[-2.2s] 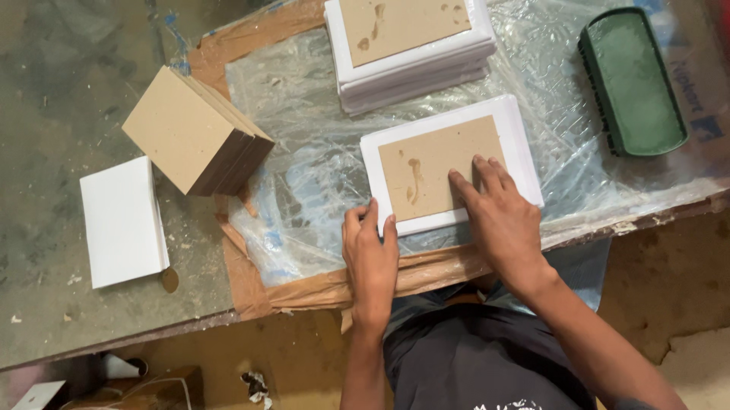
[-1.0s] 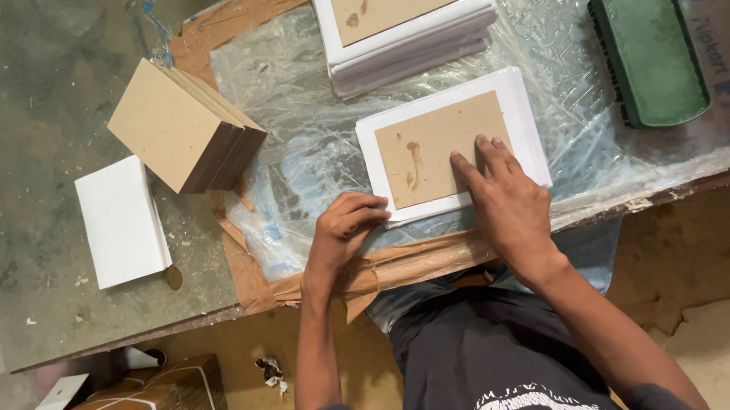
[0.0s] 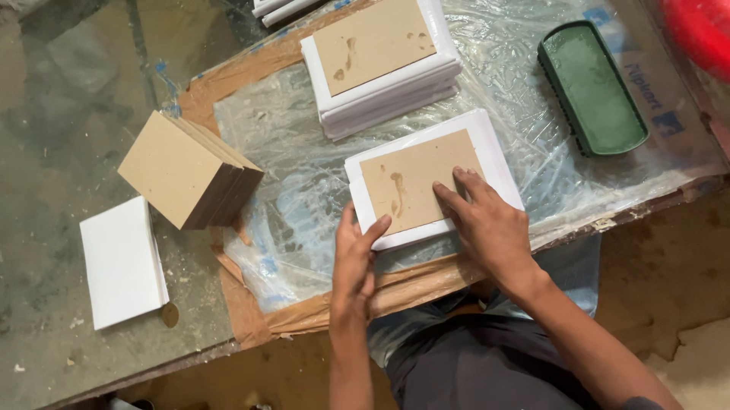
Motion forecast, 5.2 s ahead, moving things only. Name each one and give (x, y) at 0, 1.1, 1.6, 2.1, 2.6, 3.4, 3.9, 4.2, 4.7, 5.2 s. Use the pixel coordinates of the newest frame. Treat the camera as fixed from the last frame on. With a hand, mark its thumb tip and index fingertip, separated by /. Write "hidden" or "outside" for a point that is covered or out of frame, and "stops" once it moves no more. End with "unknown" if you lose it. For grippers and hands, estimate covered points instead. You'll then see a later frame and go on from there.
green scrub brush: (594, 89) (594, 89) (594, 89) (594, 89) (594, 89) (578, 73) outside outside (542, 97) (563, 90)
brown cardboard on white paper: (423, 182) (426, 189) (431, 187) (441, 156) (376, 33) (384, 35) stops
left hand: (388, 223)/(369, 196) (386, 220)/(360, 185) (384, 220)/(360, 183) (396, 184)/(374, 134) (345, 63)/(320, 27) (382, 235)/(360, 177) (392, 224)/(368, 172) (392, 225)/(367, 172) (389, 232)/(366, 173) (392, 232)/(369, 173)
right hand: (450, 210)/(438, 184) (567, 263)/(557, 239) (491, 217)/(482, 194) (495, 179)/(509, 126) (561, 182)/(577, 142) (564, 121)/(586, 80) outside outside (529, 138)/(535, 99) (553, 129)/(558, 94)

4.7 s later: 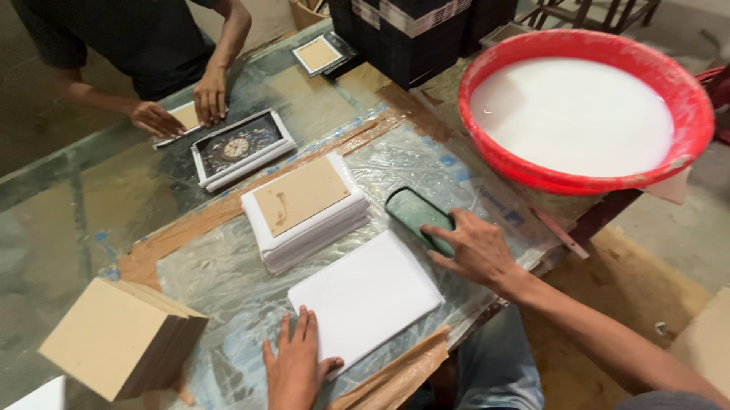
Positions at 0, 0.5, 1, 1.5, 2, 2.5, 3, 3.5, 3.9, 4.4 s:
green scrub brush: (427, 223) (439, 214) (466, 202) (482, 193) (334, 279) (443, 236) (299, 339) (412, 209) (438, 219) (438, 219)
brown cardboard piece: (103, 337) (103, 337) (103, 337) (103, 337) (103, 337) (103, 337) (103, 337) (103, 337) (98, 350) (328, 302)
left hand: (342, 367)/(309, 313) (345, 366)/(312, 312) (341, 365)/(310, 312) (342, 364)/(310, 311) (341, 366)/(313, 311) (352, 357)/(335, 309) (459, 335)/(447, 304) (203, 377)/(181, 361) (158, 315)/(125, 340) (307, 350)/(308, 325)
right hand: (430, 253)/(423, 225) (445, 242)/(438, 217) (469, 229)/(465, 203) (479, 220)/(484, 190) (349, 319)/(333, 268) (431, 265)/(426, 223) (304, 381)/(306, 311) (414, 250)/(417, 213) (428, 304)/(420, 275) (415, 291)/(399, 276)

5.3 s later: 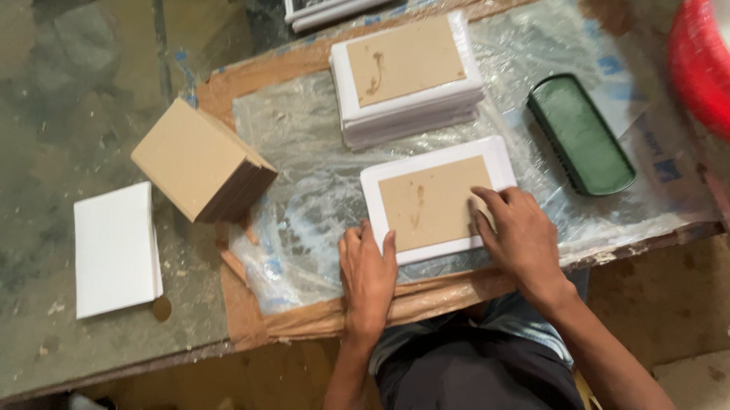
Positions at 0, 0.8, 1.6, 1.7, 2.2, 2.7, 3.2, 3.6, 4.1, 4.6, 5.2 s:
brown cardboard piece: (438, 204) (438, 200) (440, 199) (437, 199) (431, 199) (459, 171) (443, 55) (404, 48) (401, 58) (401, 65) (401, 65)
white paper sheet: (440, 202) (442, 197) (447, 198) (444, 197) (437, 200) (466, 173) (443, 62) (406, 52) (401, 62) (400, 68) (400, 68)
white paper sheet: hidden hidden hidden hidden hidden (469, 233) (458, 193) (475, 198) (468, 203) (435, 200) (436, 197)
left hand: (393, 236)/(372, 221) (385, 220)/(375, 217) (406, 228)/(378, 182) (405, 229)/(375, 185) (395, 228)/(367, 189) (413, 201)/(385, 151) (398, 99)/(369, 50) (370, 71)/(352, 30) (369, 84)/(325, 45) (393, 236)/(358, 201) (397, 236)/(376, 205)
right hand: (475, 215)/(474, 193) (453, 225)/(449, 203) (456, 227)/(451, 201) (470, 232)/(463, 205) (533, 295)/(527, 269) (507, 255)/(511, 228) (496, 217)/(484, 229) (513, 225)/(499, 238) (504, 232)/(494, 243) (465, 236)/(454, 246) (491, 273)/(479, 258)

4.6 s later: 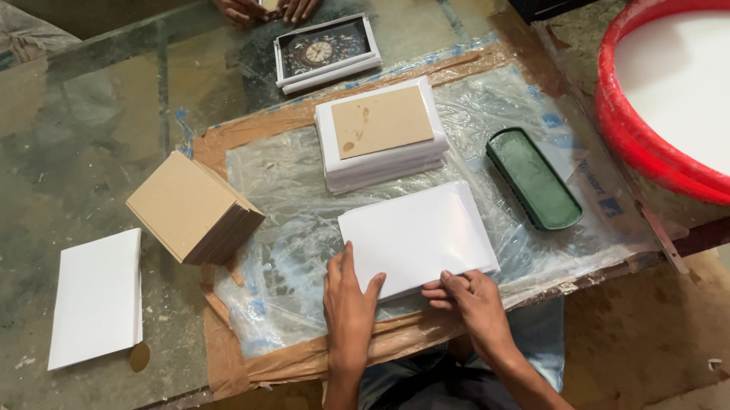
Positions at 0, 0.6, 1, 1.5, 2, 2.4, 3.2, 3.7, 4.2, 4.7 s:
green scrub brush: (534, 179) (534, 179) (534, 179) (528, 168) (529, 166) (530, 170) (522, 191) (367, 256) (479, 151) (546, 169)
brown cardboard piece: (181, 205) (181, 205) (181, 205) (181, 205) (181, 205) (181, 205) (181, 205) (181, 205) (181, 205) (191, 169)
left hand: (381, 276)/(347, 244) (385, 275)/(364, 247) (387, 279)/(367, 247) (388, 277)/(367, 246) (389, 277)/(368, 249) (392, 278)/(370, 248) (423, 277)/(414, 244) (524, 292)/(514, 258) (283, 261)/(267, 259) (223, 191)/(219, 190)
right hand: (448, 273)/(440, 283) (474, 308)/(464, 294) (497, 280)/(491, 254) (516, 196)/(528, 166) (518, 198)/(530, 164) (510, 196)/(539, 160) (497, 218)/(508, 170) (358, 288)/(367, 221) (467, 200)/(486, 166) (494, 261)/(496, 234)

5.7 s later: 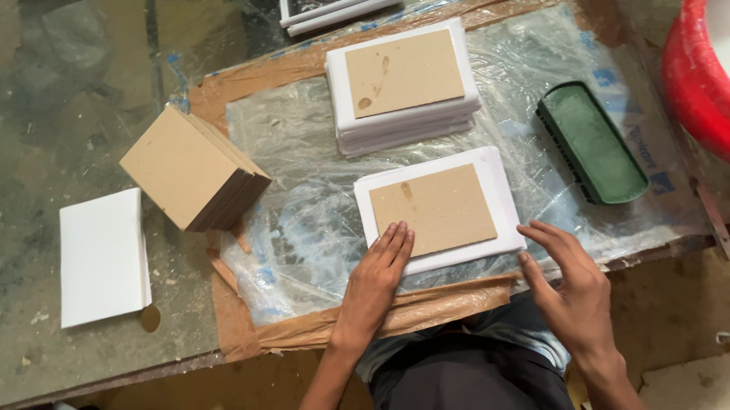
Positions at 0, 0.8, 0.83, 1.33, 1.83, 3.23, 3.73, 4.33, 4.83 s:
left hand: (390, 263)/(410, 229) (393, 261)/(408, 227) (393, 261)/(407, 227) (392, 264)/(407, 230) (393, 210)/(371, 180) unknown
right hand: (521, 256)/(523, 226) (509, 260)/(510, 229) (505, 259)/(506, 229) (490, 244)/(492, 211) (439, 228)/(439, 192) unknown

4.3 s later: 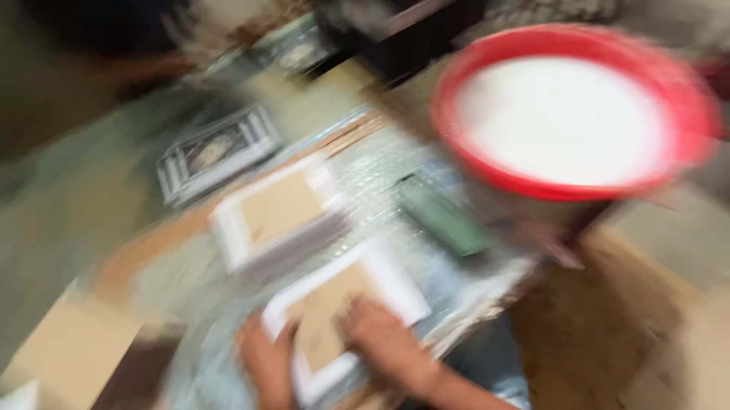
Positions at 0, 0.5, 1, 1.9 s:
left hand: (298, 318)/(268, 308) (280, 341)/(247, 331) (277, 346)/(252, 332) outside/(290, 400)
right hand: (361, 331)/(353, 300) (327, 369)/(317, 335) (327, 365)/(315, 334) (340, 364)/(328, 334)

